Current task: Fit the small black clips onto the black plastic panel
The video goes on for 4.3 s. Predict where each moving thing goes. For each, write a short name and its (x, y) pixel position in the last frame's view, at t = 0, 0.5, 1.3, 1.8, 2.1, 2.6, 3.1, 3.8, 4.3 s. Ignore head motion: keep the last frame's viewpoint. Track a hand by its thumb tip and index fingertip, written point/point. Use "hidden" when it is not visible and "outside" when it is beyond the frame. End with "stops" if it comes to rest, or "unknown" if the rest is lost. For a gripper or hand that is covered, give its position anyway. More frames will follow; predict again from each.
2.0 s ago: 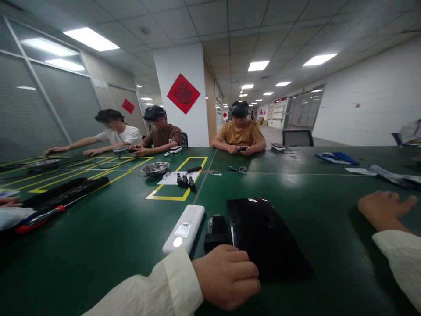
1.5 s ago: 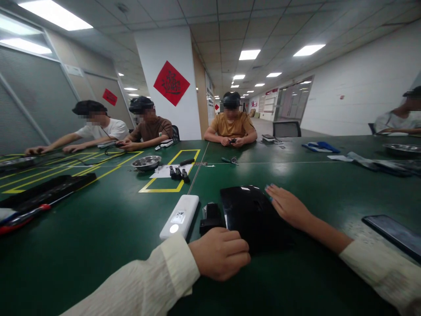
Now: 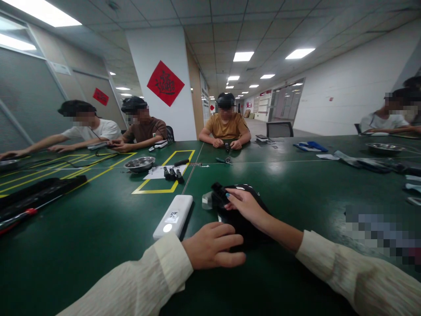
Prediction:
small black clip bracket: (217, 197) (249, 183) (232, 203) (208, 216) (235, 181) (256, 189) (245, 191) stops
left hand: (234, 253)/(242, 258) (237, 255)/(244, 254) (236, 252)/(244, 252) (237, 254)/(243, 255) (236, 254)/(243, 254) (237, 251)/(244, 251) (237, 251)/(244, 251) (234, 247)/(243, 245) (228, 220)/(231, 232)
right hand: (227, 195)/(222, 190) (255, 177)/(255, 166) (254, 187)/(248, 176) (214, 227)/(203, 209) (240, 193)/(231, 166) (265, 195)/(247, 175) (248, 201)/(235, 180) (258, 189)/(258, 191) (227, 217)/(225, 217)

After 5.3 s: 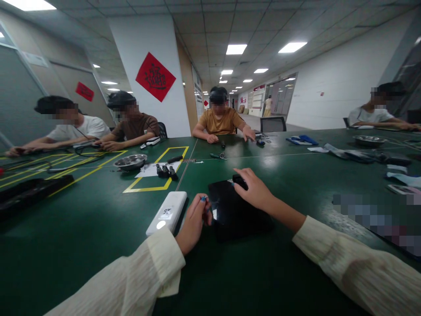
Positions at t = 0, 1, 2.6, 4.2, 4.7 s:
black plastic panel: (238, 209) (235, 210) (231, 213) (250, 203) (239, 213)
small black clip bracket: (239, 183) (255, 203) (249, 210) hidden hidden
left hand: (207, 198)/(208, 205) (218, 207)/(218, 214) (224, 209)/(228, 214) (230, 241)/(239, 225) (224, 211)/(224, 216)
right hand: (235, 184)/(232, 170) (255, 198)/(250, 186) (256, 205)/(255, 195) unknown

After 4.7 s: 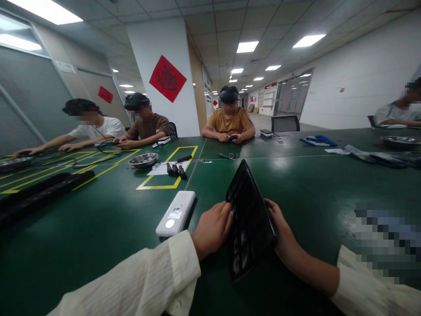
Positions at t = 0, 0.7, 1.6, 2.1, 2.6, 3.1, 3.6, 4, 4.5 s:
black plastic panel: (251, 219) (246, 222) (248, 225) (248, 225) (249, 226) stops

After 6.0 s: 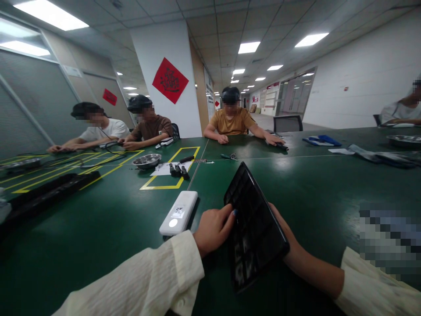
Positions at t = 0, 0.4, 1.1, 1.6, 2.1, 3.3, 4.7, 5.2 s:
left hand: (234, 214)/(232, 220) (234, 213)/(231, 222) (234, 216)/(231, 223) (234, 215)/(233, 215) (235, 214)/(234, 217) (230, 217)/(231, 210) (231, 216)/(230, 212) (234, 212)/(232, 219)

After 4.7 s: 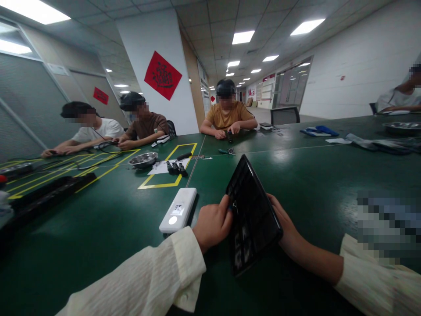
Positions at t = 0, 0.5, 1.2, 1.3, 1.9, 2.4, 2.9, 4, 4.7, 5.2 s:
left hand: (230, 211)/(230, 207) (234, 207)/(232, 213) (235, 209)/(232, 221) (234, 208)/(230, 220) (231, 209)/(231, 209) (232, 208)/(232, 206) (232, 208)/(233, 206) (232, 208)/(234, 208) (233, 206)/(231, 216) (231, 207)/(231, 209)

